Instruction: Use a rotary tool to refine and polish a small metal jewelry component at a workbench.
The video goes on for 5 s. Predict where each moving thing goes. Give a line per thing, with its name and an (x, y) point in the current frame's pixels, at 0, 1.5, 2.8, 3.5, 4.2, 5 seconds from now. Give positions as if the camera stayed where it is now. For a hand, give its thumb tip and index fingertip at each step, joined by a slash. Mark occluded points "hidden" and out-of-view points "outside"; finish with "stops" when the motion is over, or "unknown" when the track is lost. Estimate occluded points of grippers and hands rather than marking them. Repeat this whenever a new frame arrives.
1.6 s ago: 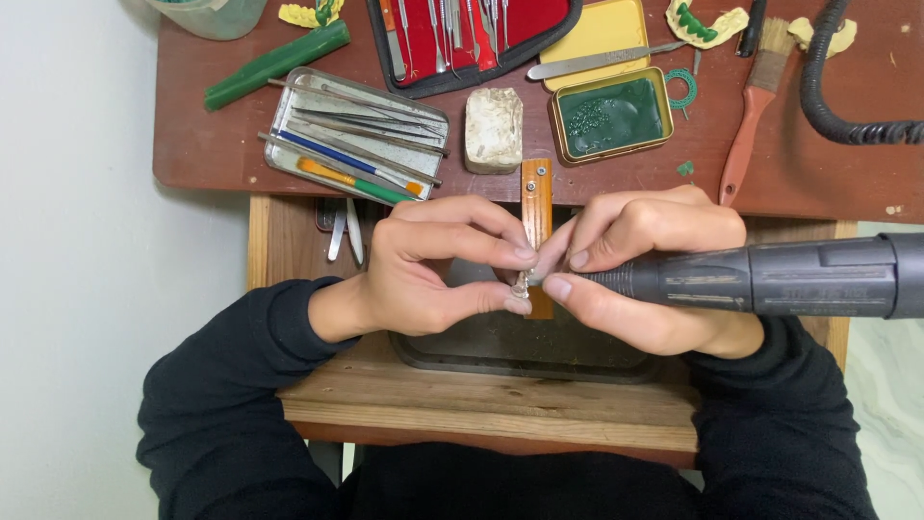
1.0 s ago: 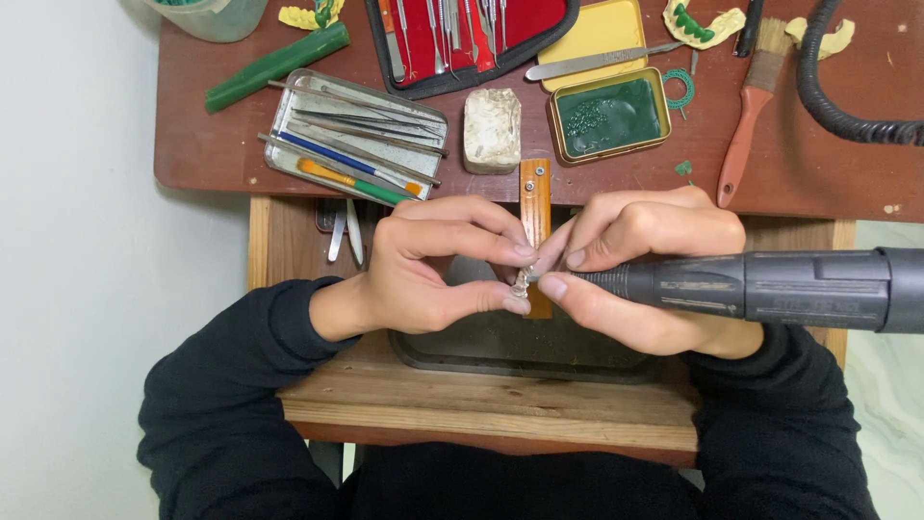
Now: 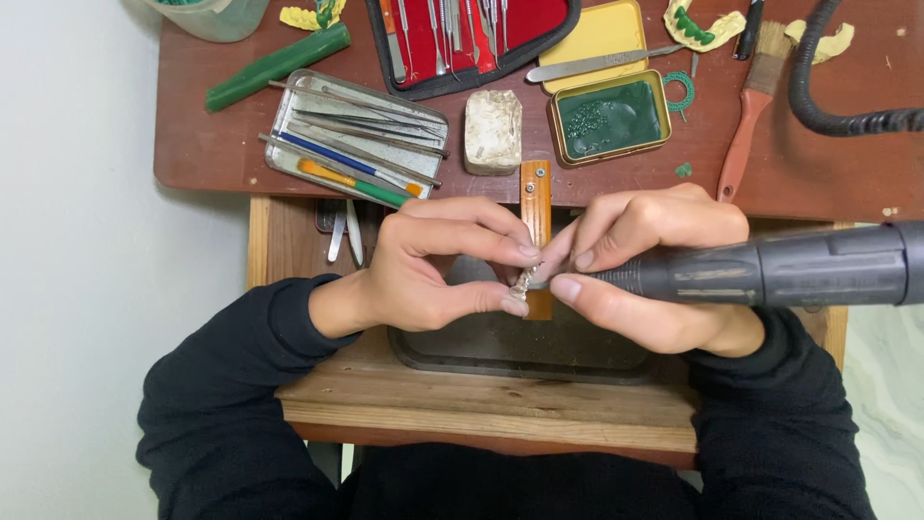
dark gray rotary tool: (756, 272) (750, 263) (749, 266) (748, 271) (769, 267) (749, 293)

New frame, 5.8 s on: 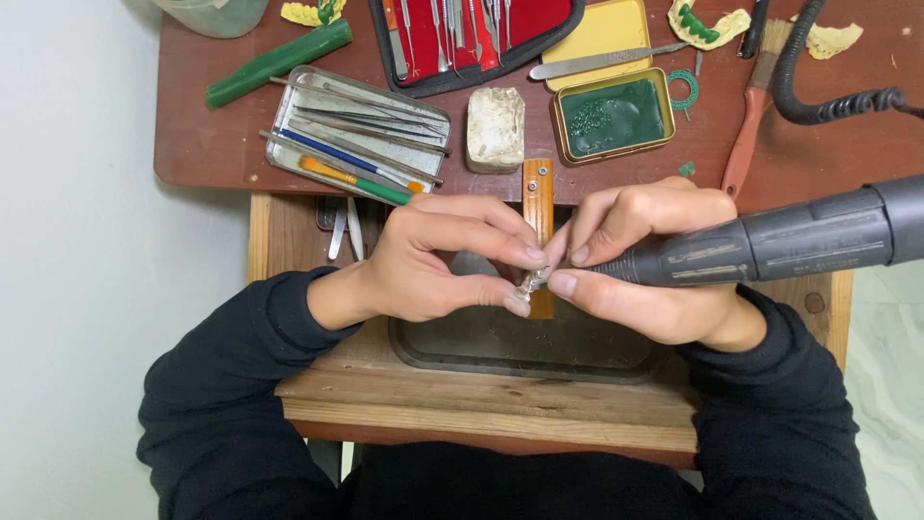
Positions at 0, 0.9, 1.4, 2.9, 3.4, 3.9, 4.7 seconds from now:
small silver dental grill: (531, 283) (528, 277) (529, 280) hidden (515, 254) (519, 262) (517, 268)
dark gray rotary tool: (748, 248) (750, 251) (744, 251) (786, 263) (761, 282) (750, 278) (737, 295)
left hand: (519, 302)/(531, 264) (519, 302)/(533, 256) (518, 301)/(532, 256) (456, 266)/(495, 256) (502, 276)/(505, 236) (504, 286)/(517, 241) (511, 291)/(512, 252)
right hand: (558, 284)/(598, 274) (562, 279)/(603, 273) (558, 280)/(604, 274) (608, 261)/(655, 256) (573, 294)/(611, 268) (564, 283)/(612, 272) (547, 280)/(606, 278)

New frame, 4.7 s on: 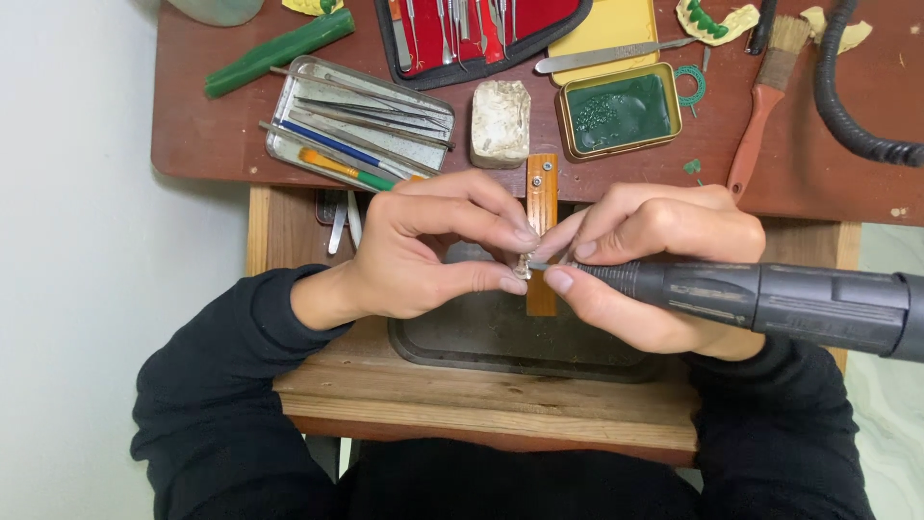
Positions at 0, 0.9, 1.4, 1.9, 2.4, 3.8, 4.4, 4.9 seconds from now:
dark gray rotary tool: (754, 296) (773, 303) (767, 298) (759, 294) (761, 299) (755, 305) (758, 314) (754, 315)
left hand: (516, 289)/(518, 248) (514, 289)/(499, 258) (511, 291)/(508, 251) (512, 290)/(510, 251) (515, 290)/(503, 256) (510, 290)/(505, 254) (513, 292)/(496, 265) (510, 292)/(491, 277)
right hand: (554, 277)/(616, 276) (573, 285)/(619, 273) (567, 283)/(617, 270) (554, 279)/(609, 273) (560, 277)/(615, 274) (558, 280)/(610, 277) stops

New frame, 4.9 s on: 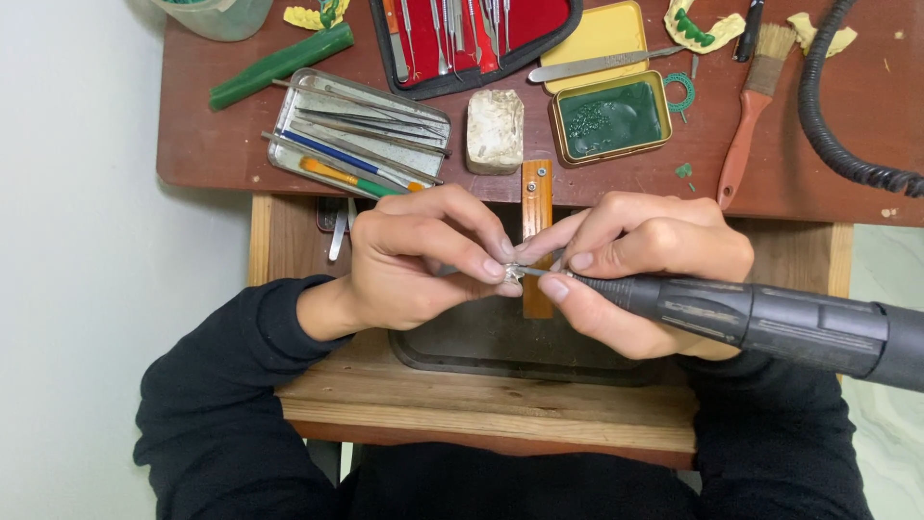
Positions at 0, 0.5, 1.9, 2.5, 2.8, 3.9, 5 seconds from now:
small silver dental grill: (514, 273) (511, 275) (513, 283) (514, 287) (513, 288) (512, 287) (493, 270)
dark gray rotary tool: (746, 315) (743, 318) (755, 283) (746, 290) (749, 293) (769, 288) (770, 322)
left hand: (509, 294)/(489, 279) (509, 297)/(490, 287) (507, 296)/(494, 296) (509, 298)/(496, 298) (507, 297)/(494, 297) (513, 303)/(485, 287) (497, 286)/(458, 274)
right hand: (551, 284)/(598, 283) (550, 284)/(591, 277) (560, 278)/(599, 274) (551, 284)/(594, 280) (553, 284)/(596, 278) (577, 285)/(612, 269) (579, 296)/(620, 275)

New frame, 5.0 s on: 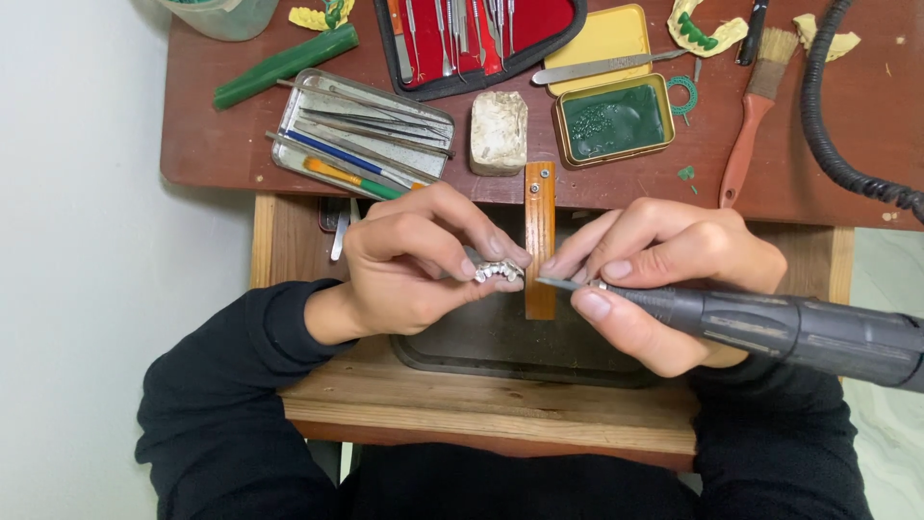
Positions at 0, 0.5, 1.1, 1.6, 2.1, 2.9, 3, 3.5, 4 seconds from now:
small silver dental grill: (498, 270) (506, 283) (515, 293) (512, 293) (514, 294) (513, 293) (514, 293) (519, 276) (528, 264)
dark gray rotary tool: (780, 326) (757, 320) (756, 312) (753, 313) (758, 309) (761, 312) (755, 311) (776, 331) (773, 326)
left hand: (502, 287)/(463, 275) (496, 299)/(489, 304) (506, 299)/(499, 307) (503, 296)/(491, 306) (503, 296)/(488, 308) (501, 297)/(486, 308) (498, 294)/(488, 305) (502, 290)/(512, 294) (486, 280)/(525, 276)
right hand: (585, 298)/(628, 277) (562, 298)/(604, 283) (560, 294)/(608, 288) (556, 300)/(601, 288) (560, 300)/(602, 290) (564, 300)/(607, 284) (556, 298)/(600, 284) (579, 303)/(620, 282) (581, 290)/(629, 266)

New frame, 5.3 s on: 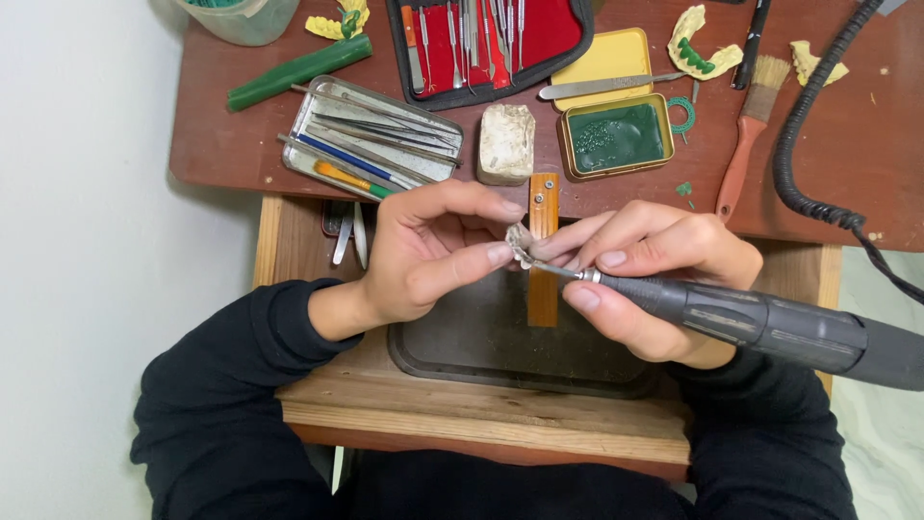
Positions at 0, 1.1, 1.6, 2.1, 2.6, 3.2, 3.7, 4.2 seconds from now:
small silver dental grill: (518, 246) (533, 282) (533, 282) (533, 282) (534, 280) (533, 279) (531, 283) (537, 289)
left hand: (498, 259)/(508, 213) (518, 297)/(523, 261) (518, 294)/(521, 261) (518, 295)/(523, 263) (519, 291)/(524, 260) (519, 293)/(528, 248) (520, 303)/(515, 274) (518, 305)/(523, 277)
right hand: (577, 298)/(625, 266) (563, 296)/(607, 283) (563, 296)/(607, 283) (568, 296)/(613, 283) (575, 291)/(619, 280) (568, 294)/(612, 278) (581, 299)/(622, 282) (575, 296)/(620, 280)

